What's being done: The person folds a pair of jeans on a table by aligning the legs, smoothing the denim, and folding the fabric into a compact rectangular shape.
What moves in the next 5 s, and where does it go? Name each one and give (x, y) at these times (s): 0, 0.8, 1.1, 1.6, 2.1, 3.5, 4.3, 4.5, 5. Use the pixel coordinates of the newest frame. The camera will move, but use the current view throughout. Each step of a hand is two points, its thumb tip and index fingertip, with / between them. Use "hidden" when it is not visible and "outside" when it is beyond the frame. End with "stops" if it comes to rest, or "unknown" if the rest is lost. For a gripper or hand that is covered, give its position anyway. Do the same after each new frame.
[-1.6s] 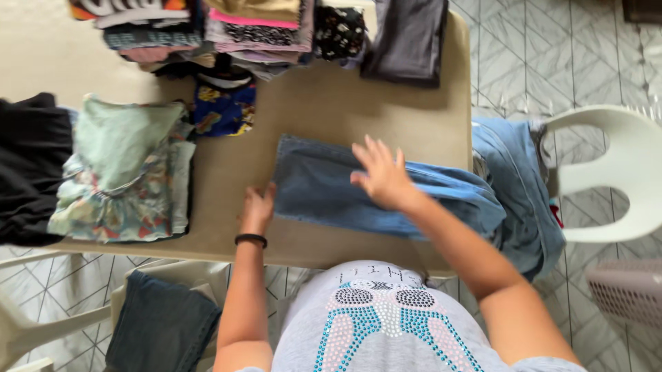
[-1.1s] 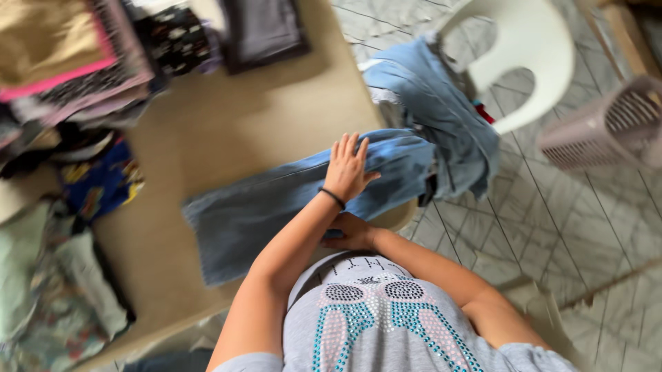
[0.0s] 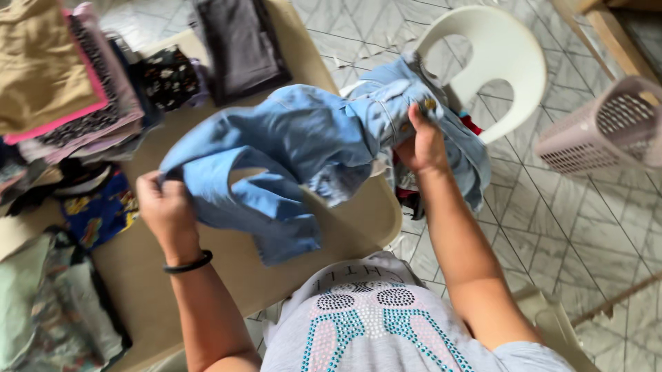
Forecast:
light blue jeans: (290, 145) (254, 176) (267, 180) (242, 173) (262, 172) (275, 203) (261, 194) (273, 195) (258, 200)
left hand: (174, 170)/(164, 171) (190, 130)/(201, 130) (178, 178)/(188, 166) (215, 181)/(163, 189) (160, 218)/(159, 206) (275, 159)/(273, 156) (251, 176)/(243, 174) (252, 175)/(252, 163) (234, 124)/(225, 120)
right hand: (417, 105)/(397, 95) (362, 175)/(370, 156) (412, 77)/(402, 68) (263, 180)/(277, 144) (355, 73)/(348, 76) (291, 176)/(299, 156) (312, 134)/(308, 130) (312, 121)/(310, 114) (290, 176)/(288, 167)

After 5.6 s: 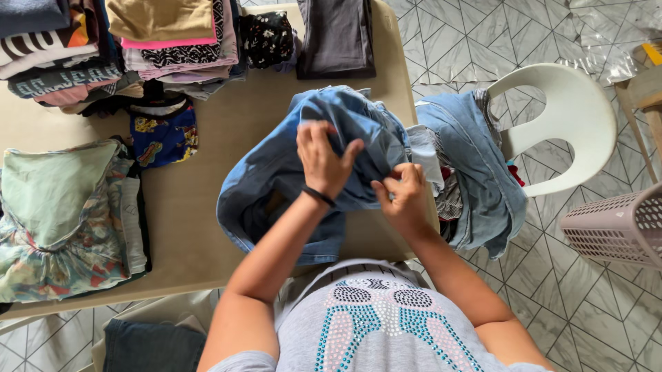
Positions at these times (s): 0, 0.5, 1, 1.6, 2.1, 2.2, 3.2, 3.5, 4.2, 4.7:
light blue jeans: (346, 155) (327, 151) (332, 162) (334, 146) (351, 160) (358, 158) (334, 167) (337, 165) (367, 167) (364, 177)
left hand: (365, 140)/(337, 130) (330, 178)/(330, 148) (317, 182)/(326, 168) (350, 157)/(353, 150) (301, 134)/(306, 123) (265, 133)/(266, 150) (384, 159)/(374, 127) (394, 169)/(388, 152) (388, 168)/(370, 152) (363, 111)/(365, 120)
right hand: (372, 183)/(383, 186) (350, 180)/(368, 166) (396, 137)/(405, 145) (409, 166)/(411, 159) (463, 147)/(456, 146) (485, 133)/(480, 145) (375, 155)/(409, 136) (410, 139)/(418, 139) (425, 119)/(439, 123) (402, 165)/(406, 148)

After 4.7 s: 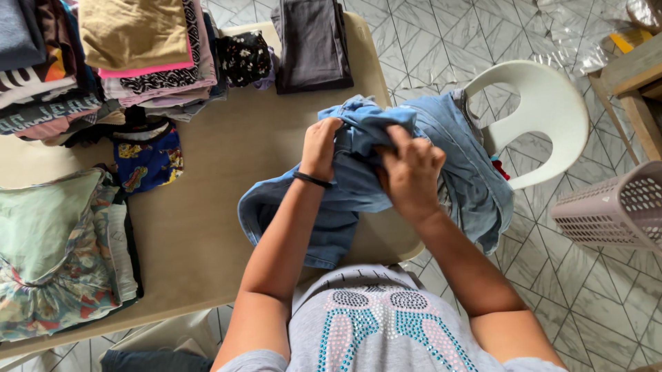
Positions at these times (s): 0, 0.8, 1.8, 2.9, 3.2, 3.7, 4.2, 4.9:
light blue jeans: (346, 181) (327, 172) (343, 173) (343, 170) (330, 185) (340, 183) (344, 157) (333, 150)
left hand: (341, 117)/(343, 125) (376, 179)/(376, 169) (345, 180)/(346, 160) (358, 186)/(362, 172) (338, 201)/(342, 187) (307, 206)/(311, 186) (266, 168)/(265, 154) (279, 178)/(274, 168)
right hand: (382, 166)/(382, 149) (396, 141)/(385, 134) (393, 157)/(393, 148) (396, 167)/(401, 159) (403, 131)/(421, 123) (464, 119)/(465, 125) (471, 118)/(486, 107) (432, 138)/(427, 135)

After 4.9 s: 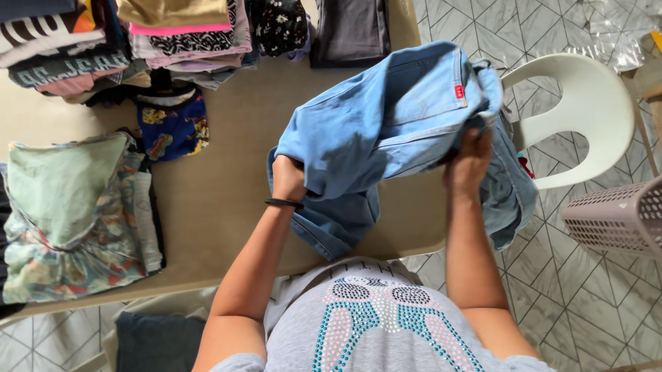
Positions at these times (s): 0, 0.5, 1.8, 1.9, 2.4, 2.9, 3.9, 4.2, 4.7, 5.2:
light blue jeans: (372, 134) (391, 153) (401, 192) (407, 192) (408, 177) (396, 166) (387, 174) (391, 171) (390, 177) (411, 185)
left hand: (315, 158)/(310, 147) (238, 125)/(246, 128) (382, 188)/(394, 172) (391, 193)/(403, 176) (410, 227)/(404, 216) (388, 156)/(380, 149) (367, 133)/(370, 151) (374, 141)/(367, 148) (352, 115)/(330, 116) (400, 167)/(381, 157)
right hand: (475, 131)/(470, 127) (597, 134)/(583, 130) (389, 154)/(408, 151) (399, 141)/(414, 144) (450, 101)/(455, 108) (383, 194)/(406, 178) (388, 186)/(386, 169) (395, 173)/(396, 155) (429, 128)/(432, 130) (429, 138)/(435, 134)

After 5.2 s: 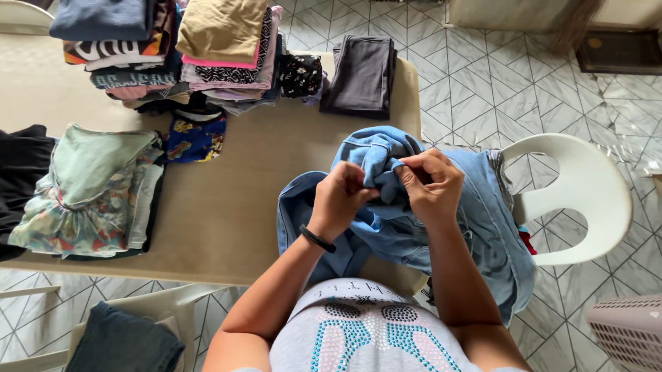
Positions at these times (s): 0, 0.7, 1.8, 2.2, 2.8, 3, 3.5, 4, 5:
light blue jeans: (383, 207) (380, 210) (389, 220) (391, 206) (370, 204) (369, 206) (366, 191) (379, 204) (391, 198)
left hand: (377, 191)/(361, 179) (367, 161)/(362, 157) (398, 197)/(377, 185) (383, 196)/(374, 197) (329, 172)/(315, 174) (334, 178)/(319, 179) (265, 163)/(272, 172) (295, 167)/(293, 174) (365, 214)/(356, 207)
right hand: (399, 165)/(404, 162) (391, 161)/(393, 156) (384, 170)/(385, 163) (400, 139)/(405, 133) (383, 193)/(394, 185) (383, 185)/(395, 175) (471, 147)/(471, 149) (460, 212)/(461, 223) (413, 144)/(415, 143)

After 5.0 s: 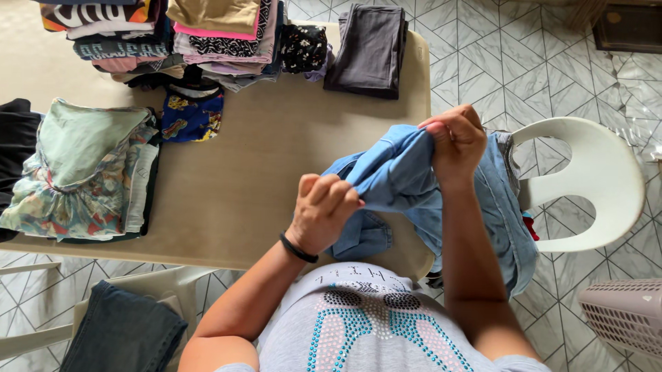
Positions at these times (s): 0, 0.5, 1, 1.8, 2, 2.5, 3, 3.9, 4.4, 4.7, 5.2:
light blue jeans: (393, 186) (384, 197) (378, 187) (372, 183) (393, 197) (389, 187) (364, 187) (368, 197) (381, 195) (377, 191) (368, 211)
left hand: (365, 202)/(356, 196) (370, 172)/(362, 171) (339, 148)/(353, 148) (391, 166)/(404, 167) (363, 161)/(367, 165) (368, 150)/(359, 134) (316, 138)/(310, 119) (343, 149)/(359, 142) (356, 143)/(368, 158) (361, 143)/(363, 154) (368, 173)/(369, 152)
right hand: (418, 129)/(420, 128) (399, 144)/(401, 144) (383, 188)/(390, 183) (381, 173)/(396, 178) (414, 172)/(428, 185) (411, 152)/(414, 153) (402, 174)/(399, 165) (377, 181)/(372, 170) (402, 185)/(393, 182) (390, 202)/(391, 198) (369, 200)/(362, 195)

